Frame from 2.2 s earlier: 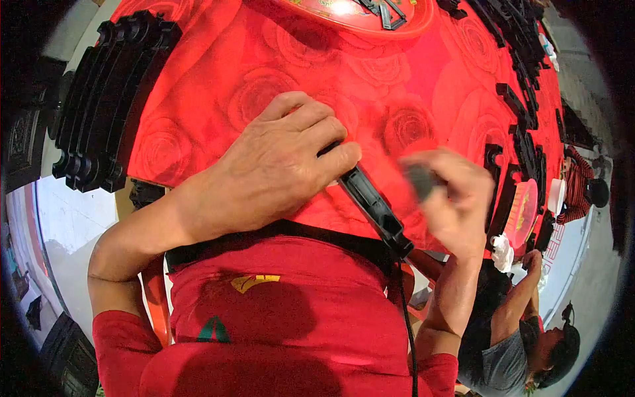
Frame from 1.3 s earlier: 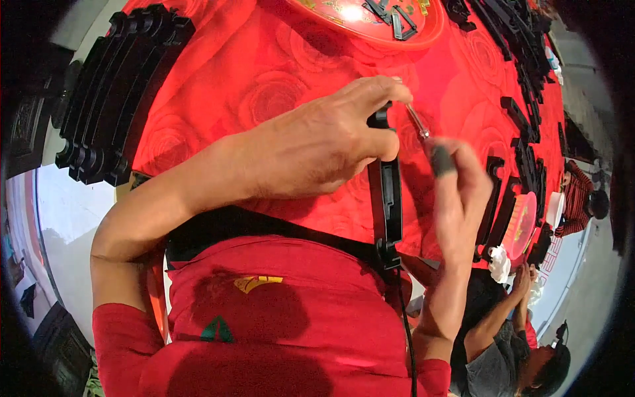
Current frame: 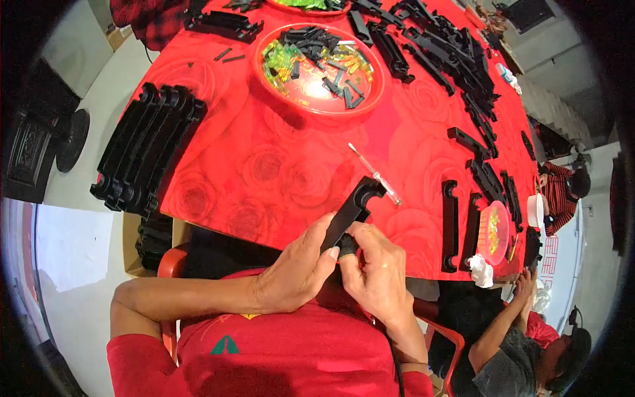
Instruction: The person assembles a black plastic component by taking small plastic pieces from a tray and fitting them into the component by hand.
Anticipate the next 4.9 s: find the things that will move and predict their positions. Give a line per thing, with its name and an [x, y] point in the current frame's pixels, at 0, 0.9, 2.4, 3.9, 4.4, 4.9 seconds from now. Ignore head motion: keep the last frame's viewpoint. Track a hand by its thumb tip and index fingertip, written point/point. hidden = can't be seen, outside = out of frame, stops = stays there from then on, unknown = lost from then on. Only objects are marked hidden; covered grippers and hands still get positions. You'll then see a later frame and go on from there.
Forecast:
long black plastic housing: [342, 220] [342, 228] [346, 229] [324, 203] [320, 211] [325, 214]
left hand: [332, 253]/[338, 214] [328, 261]/[334, 219] [339, 250]/[336, 212] [312, 198]/[306, 186] [310, 217]/[308, 207] [314, 213]/[314, 204]
right hand: [348, 251]/[349, 226] [344, 259]/[350, 239] [334, 258]/[349, 251] [351, 246]/[352, 220] [340, 249]/[336, 223] [336, 246]/[330, 223]

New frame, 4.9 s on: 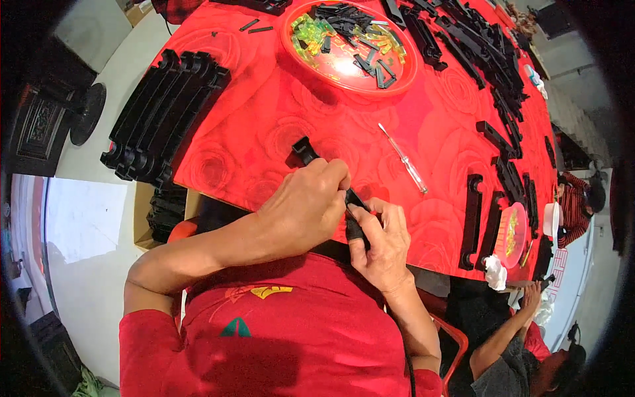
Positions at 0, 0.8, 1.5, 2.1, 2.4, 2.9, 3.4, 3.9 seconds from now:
long black plastic housing: [348, 196] [337, 206] [368, 206] [376, 214] [383, 212] [384, 206] [369, 182] [242, 134]
left hand: [338, 193]/[338, 184] [312, 205]/[327, 193] [363, 200]/[341, 231] [370, 221]/[361, 249] [378, 223]/[381, 241] [376, 217]/[369, 228] [364, 203]/[345, 195] [216, 178]/[211, 139]
right hand: [356, 230]/[353, 206] [365, 236]/[356, 217] [411, 226]/[409, 204] [369, 240]/[394, 215] [371, 238]/[398, 217] [367, 232]/[394, 207] [351, 202]/[377, 174] [232, 151]/[266, 118]

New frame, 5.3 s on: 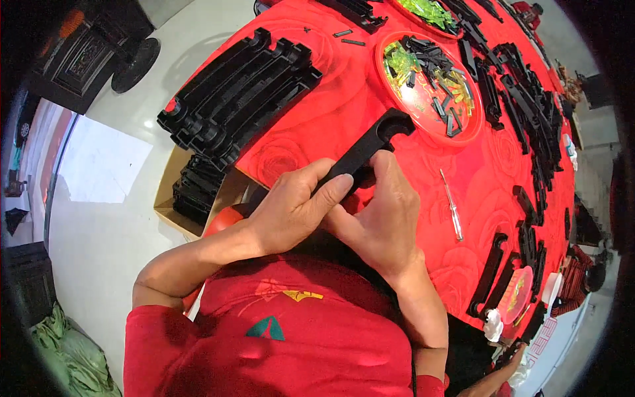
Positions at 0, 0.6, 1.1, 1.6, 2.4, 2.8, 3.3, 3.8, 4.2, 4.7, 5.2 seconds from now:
long black plastic housing: [347, 167] [338, 171] [286, 133] [292, 109] [291, 119] stops
long black plastic housing: [493, 99] [493, 99] [493, 99] [493, 99] [500, 111] [511, 146] [395, 217] [383, 216] [381, 200] [384, 202] [381, 208]
left hand: [347, 181]/[343, 188] [331, 183]/[330, 180] [266, 162]/[272, 124] [257, 152]/[263, 129] [296, 167]/[307, 148] [319, 175]/[331, 157] [357, 199]/[366, 170] [369, 273]/[364, 258] [353, 210]/[372, 180] [349, 220]/[363, 208] [353, 227]/[363, 217]
right hand: [335, 195]/[360, 167] [318, 198]/[350, 174] [293, 142]/[312, 122] [399, 114]/[394, 102] [500, 145]/[503, 136] [513, 198]/[519, 192] [428, 255]/[436, 248] [392, 219]/[398, 198] [408, 198]/[396, 181] [450, 100]/[447, 89] [434, 118]/[426, 98]

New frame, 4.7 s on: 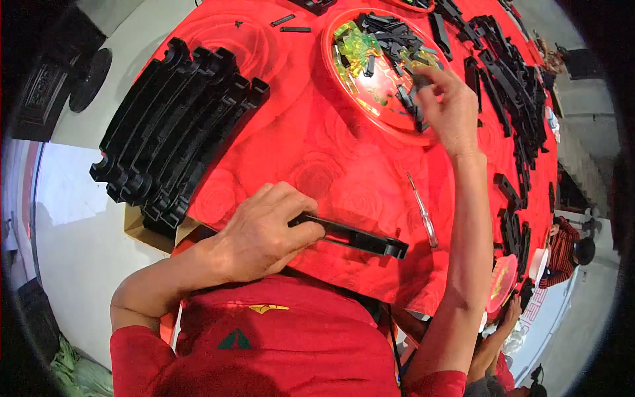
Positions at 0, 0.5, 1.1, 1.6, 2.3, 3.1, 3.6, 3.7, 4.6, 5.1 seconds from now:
long black plastic housing: [335, 232] [330, 238] [342, 255] [340, 250] [350, 260] [352, 260] stops
small green translucent vial: hidden hidden hidden [409, 175] [359, 268] [356, 263] [360, 262] [362, 264] [361, 269] [358, 277]
left hand: [303, 243]/[317, 231] [308, 252]/[317, 242] [312, 262]/[326, 256] [319, 268]/[330, 253] [323, 278]/[341, 264] [320, 276]/[342, 266] [316, 275]/[343, 267] [316, 276]/[343, 269] [321, 282]/[340, 266] [324, 281]/[343, 274]
right hand: [419, 87]/[416, 73] [399, 112]/[388, 88] [381, 105]/[384, 100] [411, 177]/[410, 166] [374, 290]/[368, 266] [376, 297]/[373, 278] [376, 286]/[379, 269] [378, 287]/[380, 273] [375, 284]/[375, 279] [375, 293]/[375, 283]

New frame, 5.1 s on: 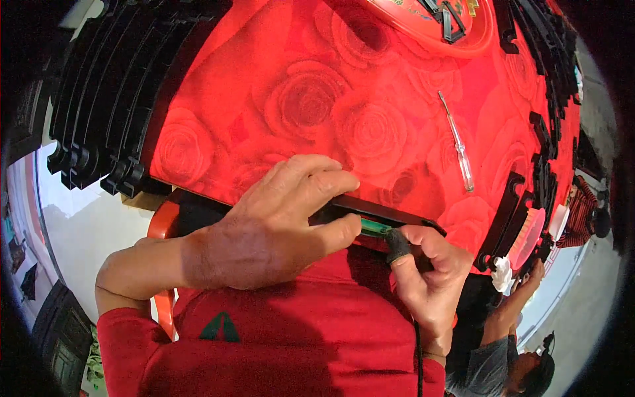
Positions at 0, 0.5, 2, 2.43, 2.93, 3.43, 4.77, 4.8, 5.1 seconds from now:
left hand: [329, 236]/[353, 227] [333, 238]/[352, 226] [321, 234]/[337, 224] [320, 234]/[341, 223] [335, 239]/[355, 230] [334, 241]/[358, 231] [333, 241]/[344, 224] [333, 241]/[343, 224] [331, 237]/[347, 228]
right hand: [395, 249]/[395, 236] [396, 270]/[394, 232] [406, 255]/[412, 238] [401, 251]/[411, 239] [395, 247]/[401, 231] [403, 263]/[392, 224] [397, 253]/[400, 237] [400, 251]/[403, 236] [399, 247]/[401, 233]

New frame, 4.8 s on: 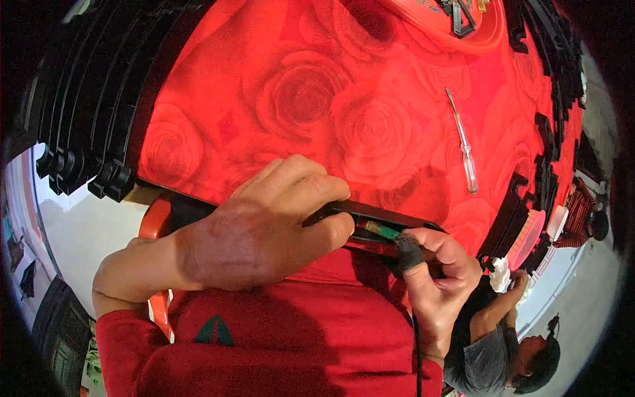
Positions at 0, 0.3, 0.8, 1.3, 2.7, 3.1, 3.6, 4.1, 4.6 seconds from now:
left hand: [330, 240]/[341, 223] [328, 236]/[345, 228] [328, 238]/[357, 230] [335, 237]/[359, 229] [319, 246]/[355, 234] [328, 250]/[357, 241] [325, 248]/[350, 234] [313, 238]/[345, 230] [310, 243]/[331, 234]
right hand: [399, 252]/[403, 236] [398, 248]/[401, 233] [398, 248]/[398, 231] [399, 248]/[398, 232] [397, 255]/[387, 237] [399, 254]/[387, 237] [396, 250]/[386, 234] [395, 251]/[382, 234] [380, 249]/[367, 232]

